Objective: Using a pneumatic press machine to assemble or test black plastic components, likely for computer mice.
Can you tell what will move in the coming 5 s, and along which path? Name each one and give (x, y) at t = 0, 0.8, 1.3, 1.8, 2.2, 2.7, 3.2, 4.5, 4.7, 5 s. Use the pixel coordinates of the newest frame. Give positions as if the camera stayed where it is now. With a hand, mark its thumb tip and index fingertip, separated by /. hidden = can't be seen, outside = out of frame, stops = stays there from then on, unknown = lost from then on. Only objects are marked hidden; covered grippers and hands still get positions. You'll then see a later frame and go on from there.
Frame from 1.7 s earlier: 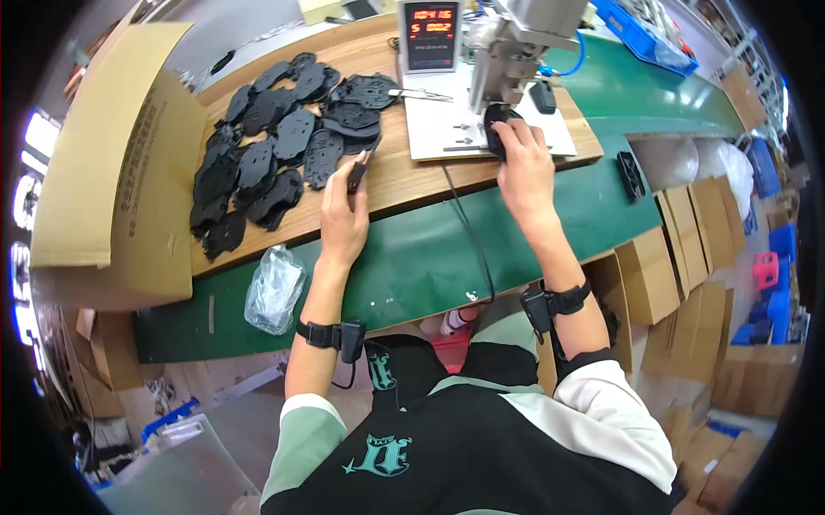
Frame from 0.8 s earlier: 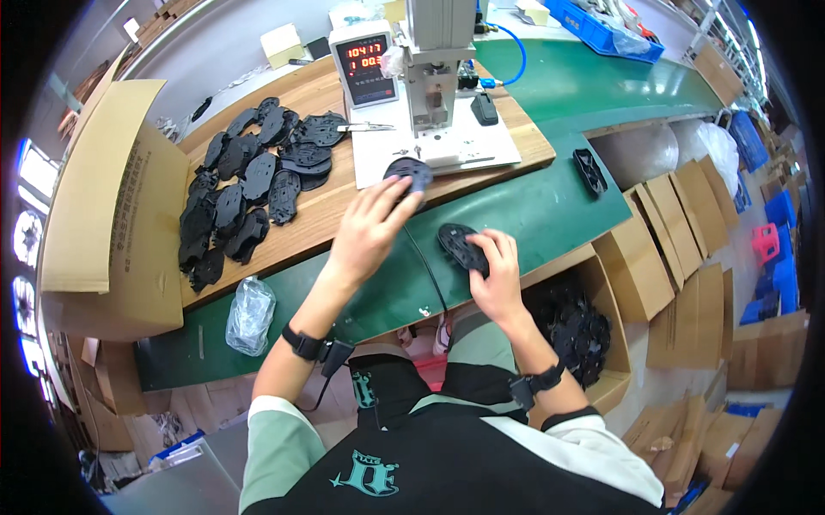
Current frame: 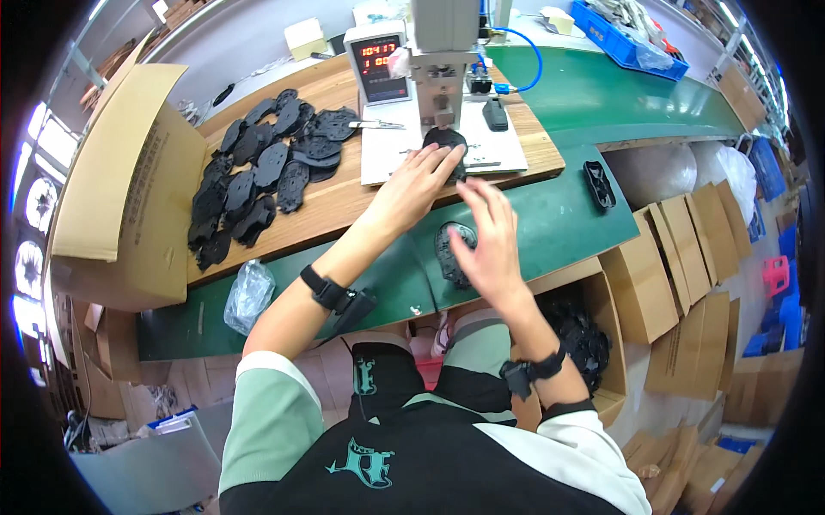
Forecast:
black plastic mouse base: (446, 151) (457, 154) (457, 151) (454, 153) (450, 151) (501, 190) (494, 231) (503, 232) stops
black plastic mouse base: (293, 185) (318, 193) (351, 191) (346, 195) (343, 189) (347, 189) (449, 155) (444, 152) stops
left hand: (431, 182)/(459, 148) (344, 209)/(334, 194) (363, 232)/(359, 205) (349, 212)/(345, 190) (337, 210)/(337, 178) (336, 219)/(344, 187) (432, 186)/(463, 166) (421, 181)/(440, 150) (430, 186)/(445, 147) (362, 191)/(354, 155)
right hand: (455, 232)/(463, 187) (457, 182)/(446, 156) (457, 181)/(446, 156) (456, 183)/(445, 157) (453, 180)/(443, 156) (509, 212)/(506, 191) (505, 262)/(503, 251) (459, 205)/(463, 167) (446, 186)/(445, 158) (446, 177)/(441, 161)

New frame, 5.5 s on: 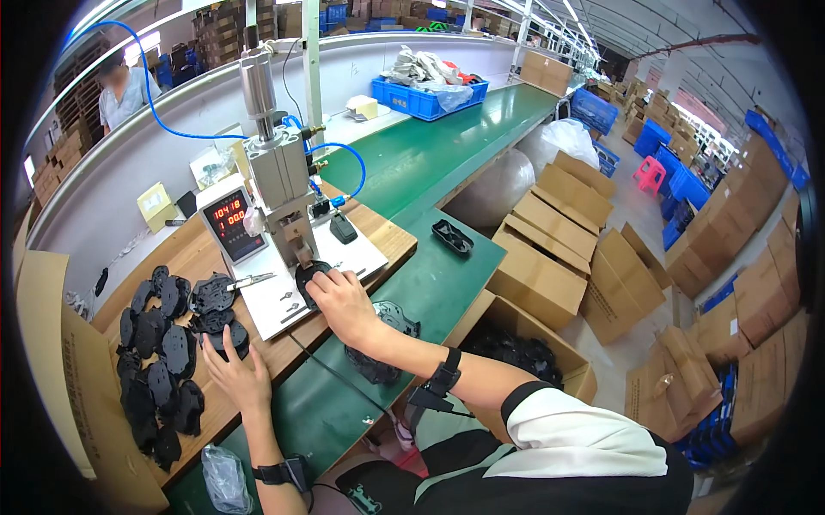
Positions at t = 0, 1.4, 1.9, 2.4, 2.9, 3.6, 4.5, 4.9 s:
black plastic mouse base: (313, 282) (312, 281) (322, 289) (394, 301) (404, 264) (349, 208) (334, 205) (338, 205)
black plastic mouse base: (231, 339) (242, 333) (244, 333) (244, 325) (238, 336) stops
left hand: (247, 349)/(224, 331) (245, 351)/(230, 324) (245, 351)/(236, 329) (249, 353)/(245, 329) (248, 353)/(241, 335) stops
right hand: (323, 302)/(313, 290) (326, 301)/(316, 289) (341, 313)/(329, 297) (415, 307)/(403, 293) (412, 263)/(413, 240) (335, 188)/(336, 179) (321, 224)/(353, 184) (326, 223)/(356, 187)

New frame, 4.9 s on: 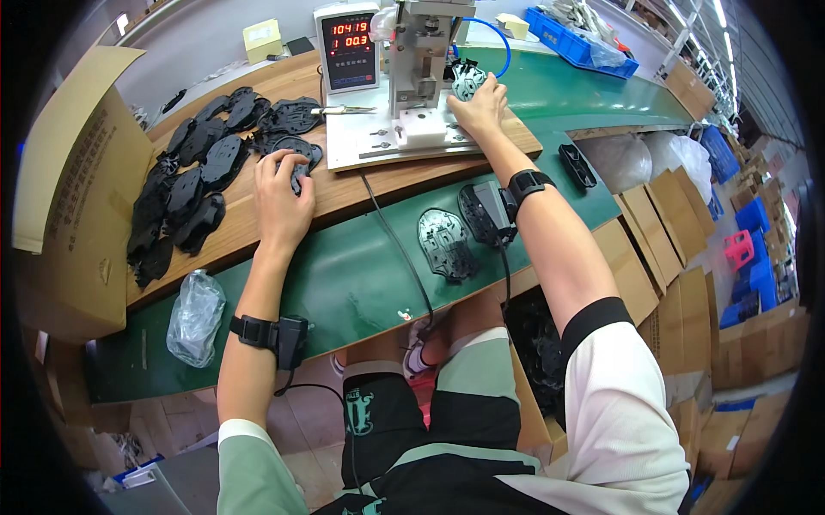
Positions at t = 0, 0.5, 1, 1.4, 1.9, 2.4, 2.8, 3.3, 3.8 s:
black plastic mouse base: (468, 82) (469, 81) (468, 80) (468, 79) (469, 80) (470, 80) (468, 80) (466, 82) (613, 179)
right hand: (447, 94)/(493, 74) (449, 94)/(492, 74) (448, 91)/(490, 73) (449, 90)/(491, 73) (449, 89)/(492, 74) (451, 86)/(494, 74) (449, 92)/(490, 74) (447, 94)/(487, 73) (589, 182)/(607, 163)

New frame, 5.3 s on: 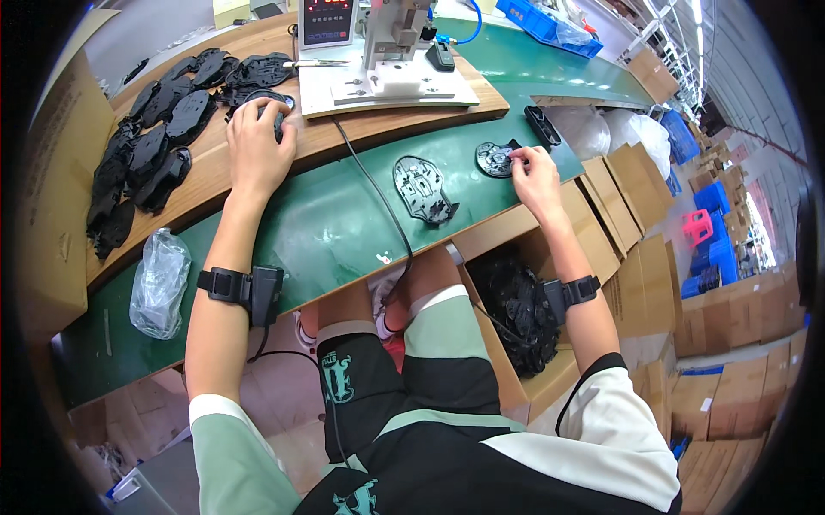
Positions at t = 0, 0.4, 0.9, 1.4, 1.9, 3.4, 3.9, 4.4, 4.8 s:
black plastic mouse base: (498, 158) (503, 156) (485, 152) (478, 162) (465, 166) (453, 54) (445, 59) (465, 65) (467, 71)
right hand: (513, 161)/(512, 155) (499, 160)/(518, 138) (500, 135)/(506, 101) (479, 131)/(477, 121) (461, 154)/(473, 126) (462, 22)/(462, 20) (436, 57)/(460, 42) (455, 43)/(460, 29) (464, 49)/(461, 38)

